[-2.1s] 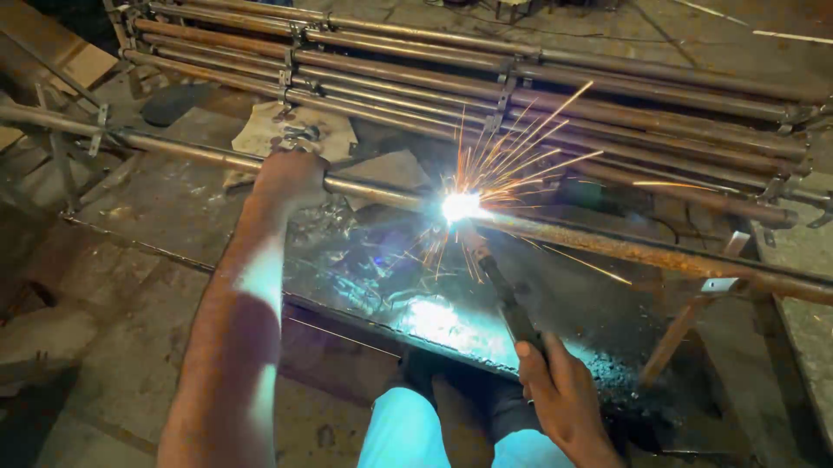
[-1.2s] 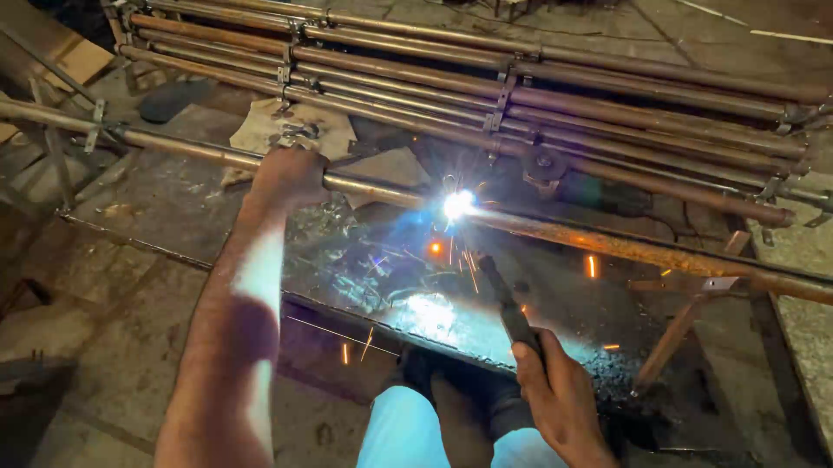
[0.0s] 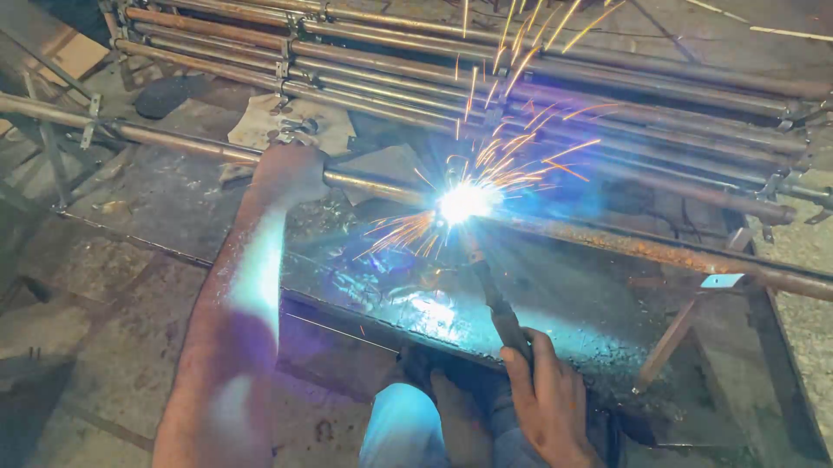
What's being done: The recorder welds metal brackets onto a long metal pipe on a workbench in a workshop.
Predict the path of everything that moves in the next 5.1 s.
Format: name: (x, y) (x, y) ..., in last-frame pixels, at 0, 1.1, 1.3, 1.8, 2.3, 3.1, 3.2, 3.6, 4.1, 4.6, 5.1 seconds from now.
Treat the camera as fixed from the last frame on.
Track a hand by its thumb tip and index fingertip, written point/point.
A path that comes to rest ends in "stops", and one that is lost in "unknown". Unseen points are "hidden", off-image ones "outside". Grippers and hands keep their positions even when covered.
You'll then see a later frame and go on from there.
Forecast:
long rusty metal pipe with brackets: (419, 198) (423, 196) (425, 196) (484, 211) (552, 231) (715, 276) (714, 274) (710, 277) stops
black MIG welding torch: (504, 319) (504, 318) (518, 322) (633, 409) outside outside outside outside outside stops
left hand: (316, 183)/(318, 174) (324, 179)/(322, 173) (326, 181)/(325, 173) (338, 185)/(331, 175) unknown
right hand: (509, 350)/(523, 334) (511, 349)/(525, 333) (522, 350)/(538, 336) (649, 465)/(648, 440) outside outside outside outside outside outside outside

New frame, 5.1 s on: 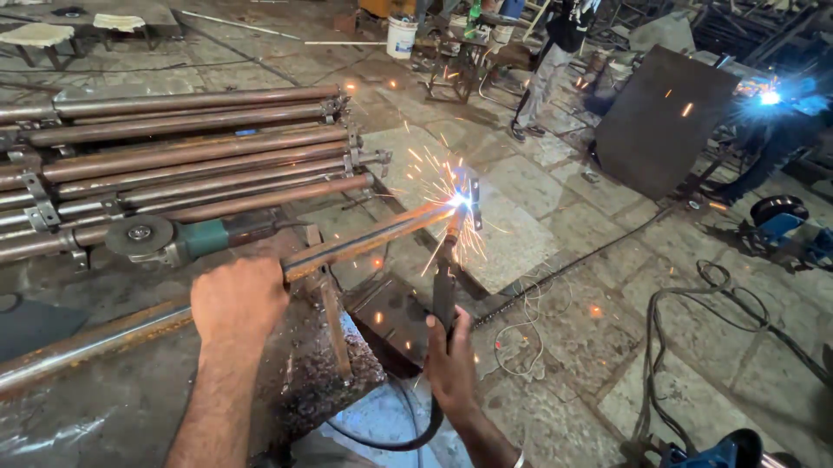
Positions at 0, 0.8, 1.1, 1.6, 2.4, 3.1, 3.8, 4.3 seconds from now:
black MIG welding torch: (444, 294) (444, 292) (452, 292) (438, 293) (443, 291) (449, 299) (466, 323) (469, 303)
right hand: (430, 319)/(443, 311) (432, 319)/(439, 310) (443, 320)/(444, 318) (423, 318)/(440, 310) (431, 318)/(437, 311) (439, 323)/(443, 316) (464, 355)/(457, 349) (466, 329)/(458, 325)

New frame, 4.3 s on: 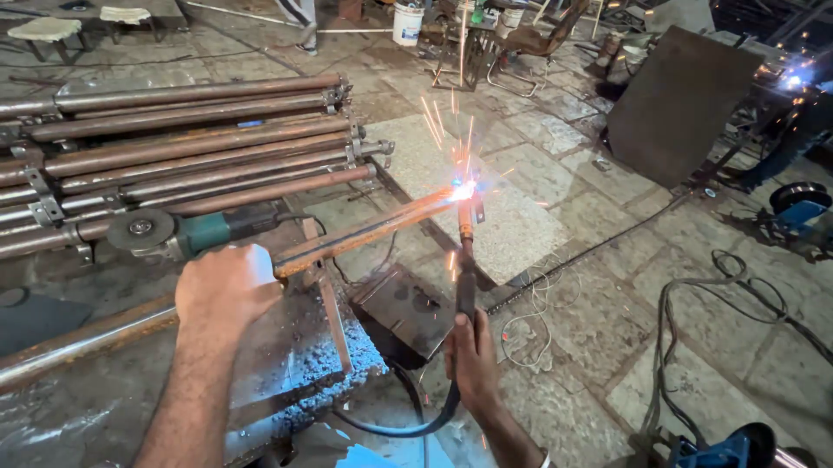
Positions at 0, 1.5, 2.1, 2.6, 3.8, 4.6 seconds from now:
black MIG welding torch: (466, 289) (461, 316) (471, 296) (471, 286) (465, 290) (460, 293)
left hand: (267, 288)/(256, 275) (262, 287)/(251, 275) (254, 286)/(247, 278) (257, 287)/(247, 281) (256, 285)/(252, 286) (256, 294)/(249, 292)
right hand: (463, 315)/(456, 311) (462, 344)/(450, 344) (473, 324)/(461, 329) (471, 313)/(462, 322) (462, 315)/(452, 318) (456, 317)/(449, 321)

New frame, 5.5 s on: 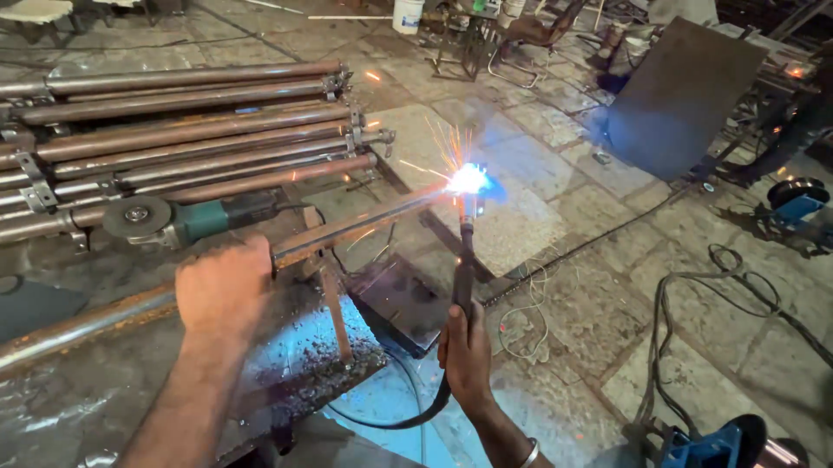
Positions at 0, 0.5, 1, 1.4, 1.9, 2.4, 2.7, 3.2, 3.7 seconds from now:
right hand: (456, 307)/(451, 306) (455, 308)/(450, 309) (455, 310)/(450, 312) (456, 310)/(450, 311) (456, 311)/(450, 313) (457, 314)/(451, 309) (459, 313)/(451, 309) (463, 315)/(453, 326) (467, 309)/(456, 309)

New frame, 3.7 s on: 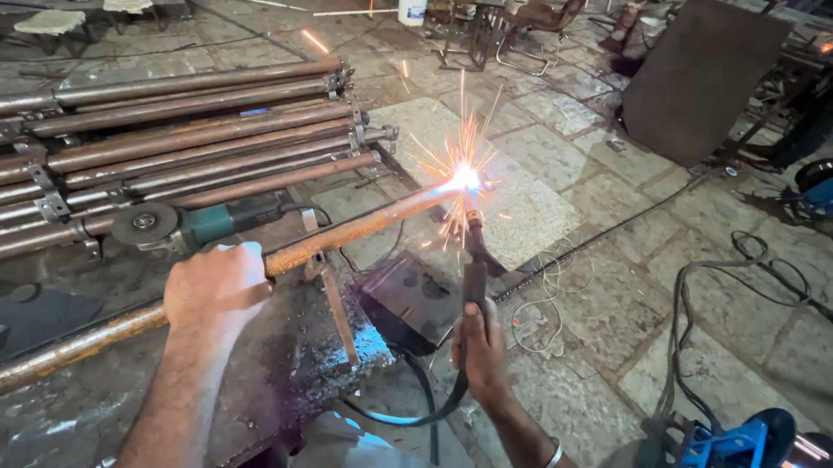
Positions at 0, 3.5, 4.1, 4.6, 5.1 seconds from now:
long rusty metal pipe with brackets: (281, 260) outside outside outside outside
black MIG welding torch: (475, 278) (477, 341) (456, 320) (443, 322) (452, 308)
left hand: (252, 283)/(246, 277) (145, 325)/(124, 321) (153, 350)/(116, 342) (150, 353)/(118, 351) (165, 354)/(133, 348)
right hand: (474, 306)/(464, 306) (493, 365)/(474, 382) (476, 327)/(461, 346) (464, 329)/(452, 349) (470, 314)/(455, 328)

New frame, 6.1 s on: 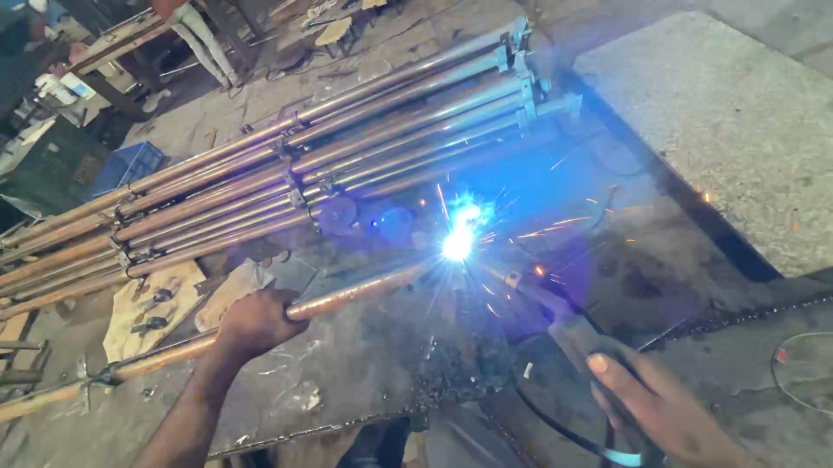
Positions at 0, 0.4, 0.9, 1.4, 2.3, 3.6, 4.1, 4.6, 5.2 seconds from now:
black MIG welding torch: (573, 334) (572, 331) (574, 333) (588, 339) (578, 340) (572, 345) (572, 347) (575, 349) (567, 350)
right hand: (591, 357)/(589, 365) (592, 355)/(589, 355) (593, 360)/(589, 366) (602, 358)/(582, 350) (602, 365)/(603, 363) (591, 367)/(579, 375) (602, 375)/(591, 366) (594, 369)/(584, 379) (592, 379)/(588, 372)

